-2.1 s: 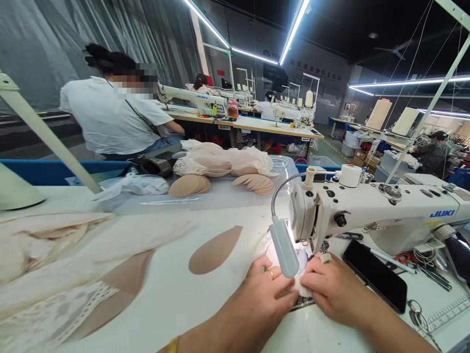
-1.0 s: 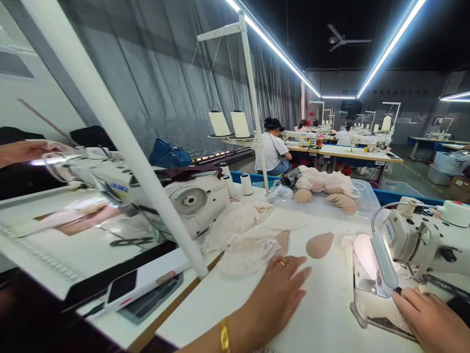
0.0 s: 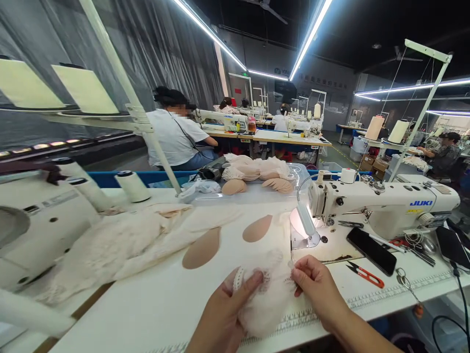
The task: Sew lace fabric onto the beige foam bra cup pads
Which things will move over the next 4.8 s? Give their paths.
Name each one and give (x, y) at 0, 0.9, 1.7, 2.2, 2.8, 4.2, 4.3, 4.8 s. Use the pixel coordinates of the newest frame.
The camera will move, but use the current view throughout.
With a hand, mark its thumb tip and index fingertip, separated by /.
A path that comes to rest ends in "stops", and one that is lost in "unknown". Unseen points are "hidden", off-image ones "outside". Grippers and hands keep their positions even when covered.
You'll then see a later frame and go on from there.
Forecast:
beige teardrop foam cup pad: (257, 229) (267, 277) (284, 249) (297, 258) (301, 259) (300, 239) (300, 239) (296, 233)
cream lace fabric piece: (264, 292) (274, 305) (291, 250) (281, 242) (279, 245) (289, 250) (289, 251) (288, 227)
left hand: (268, 270)/(266, 260) (277, 260)/(266, 274) (280, 249)/(274, 252) (285, 255)/(288, 267) (294, 253)/(298, 259) (302, 239)/(302, 247) (302, 237)/(301, 245) (291, 234)/(296, 242)
right hand: (288, 270)/(295, 277) (313, 248)/(308, 258) (305, 251)/(292, 248) (308, 255)/(304, 262) (315, 255)/(307, 263) (320, 255)/(314, 259) (320, 254)/(314, 258) (312, 249)/(310, 251)

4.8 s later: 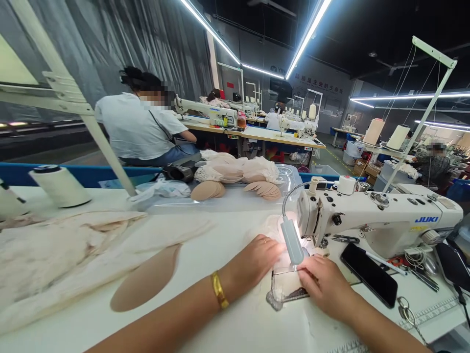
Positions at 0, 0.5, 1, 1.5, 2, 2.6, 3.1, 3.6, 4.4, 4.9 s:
beige teardrop foam cup pad: (283, 250) (257, 336) outside (274, 347) (283, 338) (273, 311) (288, 301) (296, 291) (298, 287) (293, 272)
cream lace fabric piece: (273, 240) (240, 321) (247, 350) (250, 338) (258, 328) (254, 324) (297, 332) (301, 322) (301, 319) (292, 305)
left hand: (275, 256)/(282, 266) (240, 330)/(256, 318) (248, 333)/(263, 313) (249, 323)/(266, 306) (274, 313)/(283, 295) (267, 283)/(267, 279) outside (278, 323)/(283, 325) (275, 317)/(283, 318) unknown
right hand: (300, 274)/(298, 277) outside/(267, 328) outside/(289, 294) (283, 349)/(298, 288) (282, 344)/(300, 285) (325, 339)/(317, 309) (300, 287)/(295, 304) (311, 274)/(306, 287) (314, 271)/(303, 282) (316, 271)/(306, 279)

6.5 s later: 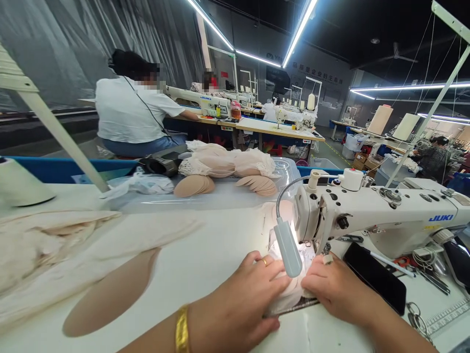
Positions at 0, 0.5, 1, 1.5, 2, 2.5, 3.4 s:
beige teardrop foam cup pad: (292, 277) (288, 297) (290, 273) (287, 269) (288, 268) (288, 270) (286, 256)
cream lace fabric piece: (288, 284) (304, 273) (298, 280) (297, 280) (297, 279) (297, 279) (291, 285)
left hand: (273, 327)/(285, 299) (276, 298)/(286, 309) (273, 276)/(301, 276) (272, 277)/(290, 283) (272, 282)/(284, 287) (274, 279)/(286, 284) (284, 272)/(287, 281)
right hand: (316, 278)/(314, 296) (315, 287)/(314, 295) (309, 273)/(302, 277) (312, 270)/(306, 275) (316, 264)/(309, 265) (315, 265)/(310, 266) (310, 275)/(307, 283)

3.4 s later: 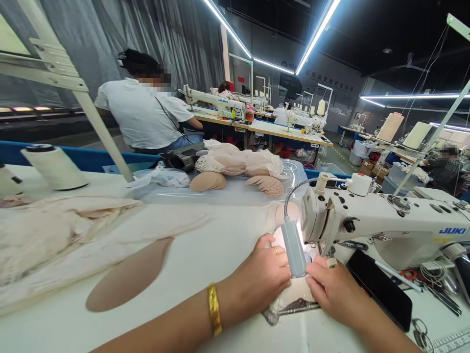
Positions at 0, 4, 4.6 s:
cream lace fabric piece: hidden (82, 267) outside
red thread snips: hidden (355, 304) outside
left hand: (287, 272)/(289, 282) (173, 273)/(188, 241) outside/(268, 292)
right hand: (312, 278)/(309, 286) (361, 306)/(355, 304) (265, 338)/outside

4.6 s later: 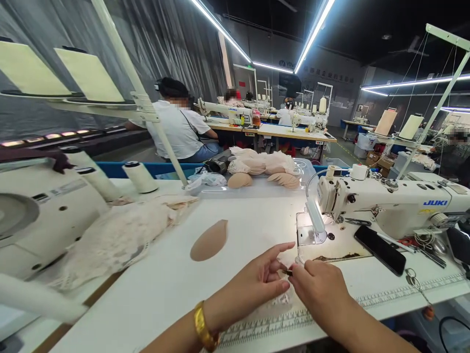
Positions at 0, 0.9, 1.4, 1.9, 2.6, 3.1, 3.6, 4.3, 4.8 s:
beige teardrop foam cup pad: (209, 241) (209, 241) (209, 241) (216, 236) (224, 231) (261, 257) (286, 259) (307, 246) (311, 244)
cream lace fabric piece: (268, 309) (246, 336) (273, 310) (280, 287) (281, 284) (275, 288) (301, 258) (302, 257) (305, 259)
red thread snips: (289, 272) (372, 260) stops
right hand: (299, 269)/(299, 281) (256, 335)/(252, 324) (273, 282)/(277, 289) (292, 257)/(301, 262) (294, 259)/(298, 257) (291, 252)/(294, 258) (310, 246)/(304, 251) (320, 249)/(313, 254) (322, 255)/(314, 264)

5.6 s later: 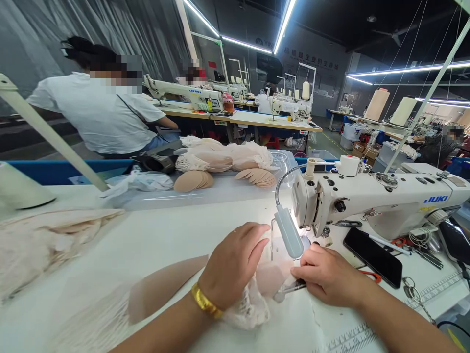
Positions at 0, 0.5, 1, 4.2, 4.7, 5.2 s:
beige teardrop foam cup pad: (270, 277) (288, 273) (288, 260) (291, 261) (282, 258) (289, 259)
cream lace fabric piece: (251, 302) (281, 286) (280, 274) (270, 262) (264, 259) (278, 267)
left hand: (262, 239)/(268, 240) (282, 279)/(285, 291) (286, 266)/(287, 276) unknown
right hand: (311, 275)/(297, 282) (310, 276)/(300, 285) (311, 269)/(305, 276) unknown

